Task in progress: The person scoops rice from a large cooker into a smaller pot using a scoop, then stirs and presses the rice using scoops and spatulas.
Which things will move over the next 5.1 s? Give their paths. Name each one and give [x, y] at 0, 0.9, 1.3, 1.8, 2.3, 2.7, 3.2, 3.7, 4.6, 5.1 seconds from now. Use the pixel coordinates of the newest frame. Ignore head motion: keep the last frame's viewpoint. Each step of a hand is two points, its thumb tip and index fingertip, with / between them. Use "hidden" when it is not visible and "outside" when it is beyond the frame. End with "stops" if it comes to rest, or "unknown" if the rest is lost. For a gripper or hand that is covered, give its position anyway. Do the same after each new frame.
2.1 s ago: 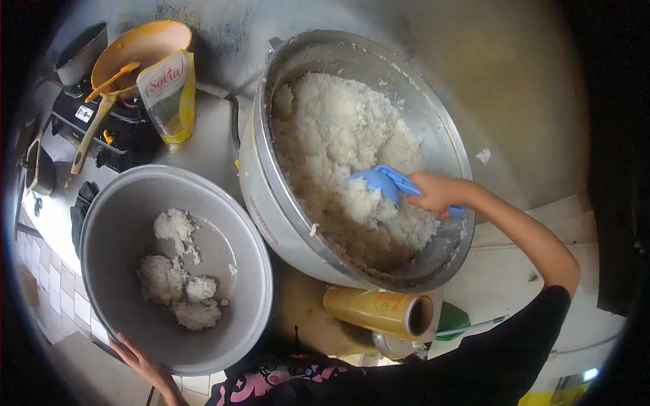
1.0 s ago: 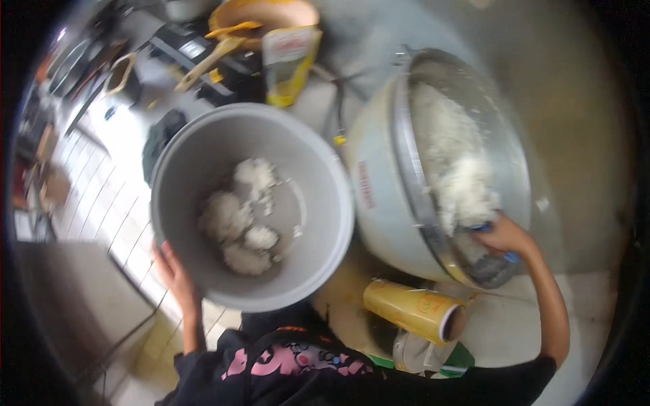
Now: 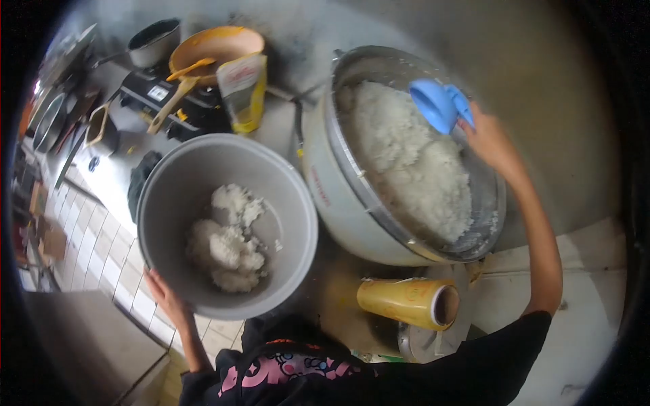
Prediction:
blue plastic rice scoop: [441, 106] [433, 149] [405, 184] [428, 204] [369, 124] [358, 71] [419, 92] [406, 105] [418, 145] [417, 153]
right hand: [462, 121]/[469, 114] [447, 160]/[447, 160] [420, 191]/[419, 186] [440, 225]/[458, 223] [387, 159]/[378, 154] [394, 94]/[390, 90] [438, 96]/[440, 91] [426, 110]/[429, 105] [434, 158]/[442, 160] [425, 163]/[426, 147]

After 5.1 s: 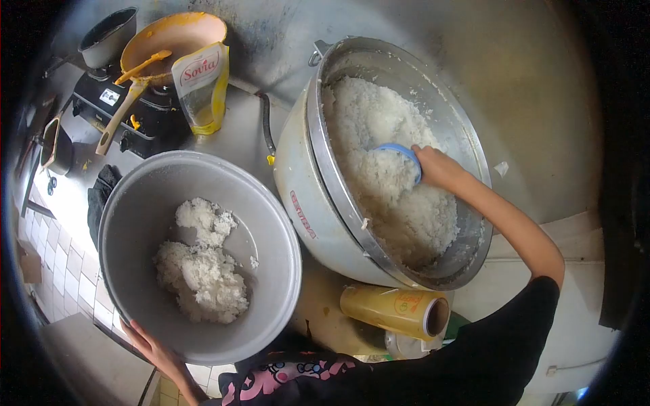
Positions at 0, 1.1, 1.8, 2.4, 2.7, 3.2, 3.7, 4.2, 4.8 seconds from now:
blue plastic rice scoop: [405, 162] [444, 165] [432, 74] [420, 104] [420, 113] [401, 155] [397, 169] [396, 208] [442, 144]
right hand: [414, 173]/[415, 156] [456, 196]/[439, 165] [462, 95]/[467, 89] [433, 113]/[443, 118] [431, 122]/[439, 128] [419, 170]/[430, 172] [410, 181]/[406, 169] [411, 223]/[411, 223] [440, 160]/[427, 130]

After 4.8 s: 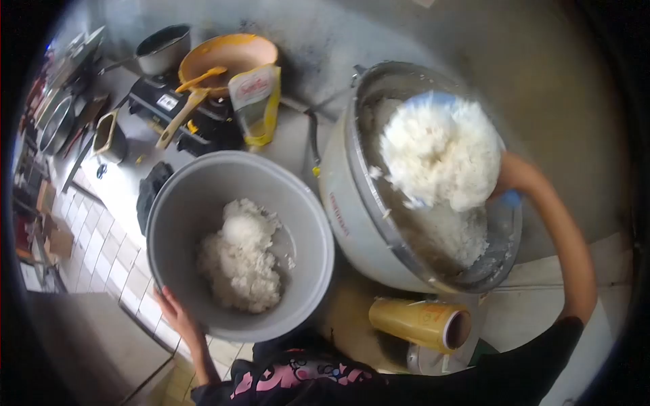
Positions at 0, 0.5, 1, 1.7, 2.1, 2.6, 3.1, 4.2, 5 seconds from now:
blue plastic rice scoop: [452, 147] [422, 86] [417, 106] [403, 127] [402, 140] [408, 130] [411, 147] [440, 172] [494, 186]
right hand: [452, 162]/[438, 136] [451, 103]/[450, 87] [434, 114]/[440, 117] [421, 134]/[421, 135] [421, 159]/[429, 153] [428, 146]/[438, 138] [430, 169]/[438, 166] [464, 209]/[471, 214] [513, 193]/[517, 185]

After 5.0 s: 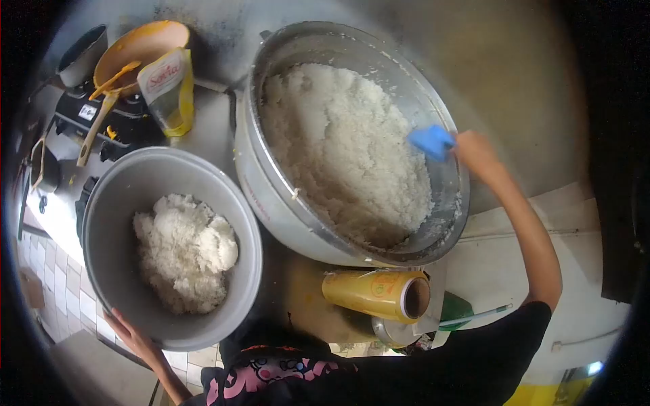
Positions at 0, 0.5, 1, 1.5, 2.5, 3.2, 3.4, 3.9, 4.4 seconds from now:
blue plastic rice scoop: [434, 142] [432, 167] [426, 192] [353, 189] [161, 168] [391, 84] [378, 82] [363, 90] [312, 92]
left hand: [115, 312]/[104, 312] [114, 312]/[105, 311] [114, 309]/[104, 310] [121, 313]/[106, 311] [110, 322]/[96, 309] [257, 209]/[242, 124] [262, 208]/[244, 123] [263, 203]/[240, 122] [262, 203]/[242, 119]
right hand: [456, 148]/[459, 140] [456, 183]/[454, 173] [453, 211]/[446, 191] [376, 224]/[365, 215] [348, 208]/[340, 138] [408, 99]/[412, 90] [391, 90]/[398, 93] [374, 102]/[384, 111] [339, 108]/[352, 120]

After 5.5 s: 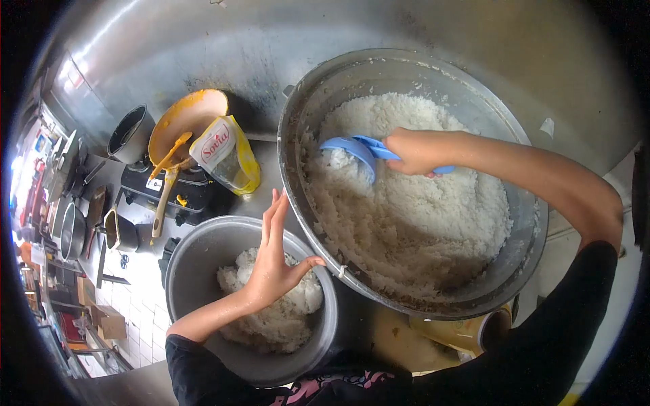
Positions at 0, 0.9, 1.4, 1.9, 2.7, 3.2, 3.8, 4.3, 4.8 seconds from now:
blue plastic rice scoop: [361, 154] [447, 232] [205, 337] [233, 309] [273, 313] [294, 316] [243, 281] [234, 279] [234, 334]
left hand: [324, 264]/[284, 196] [265, 267]/[241, 214] [193, 365]/[177, 355] [190, 348]/[166, 337] [187, 349]/[164, 335] [187, 350]/[164, 336] [197, 353]/[162, 334] [194, 352]/[165, 334] [188, 346]/[165, 335]
right hand: [395, 165]/[406, 164] [465, 252]/[483, 256] [267, 356]/[233, 324] [247, 308]/[246, 303] [278, 305]/[280, 299] [293, 306]/[294, 296] [244, 275]/[247, 263] [235, 271]/[237, 262] [254, 340]/[242, 308]

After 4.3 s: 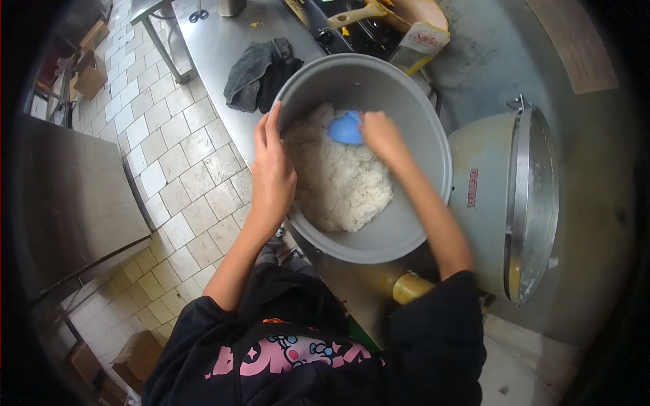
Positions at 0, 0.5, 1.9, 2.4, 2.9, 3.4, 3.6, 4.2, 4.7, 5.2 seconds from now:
blue plastic rice scoop: [348, 128] [392, 178] [503, 211] [517, 178] [510, 186] [506, 215] [507, 215] [511, 237] [553, 171] [510, 222]
left hand: [276, 154]/[278, 102] [289, 141]/[297, 103] [467, 227]/[482, 173] unknown
right hand: [363, 124]/[367, 119] [410, 200]/[424, 166] [512, 231]/[512, 224] [522, 194]/[528, 184] [519, 203]/[515, 192] [517, 233]/[512, 225] [519, 236]/[514, 229] [513, 259]/[519, 263] [553, 193]/[560, 172] [516, 269]/[528, 233]

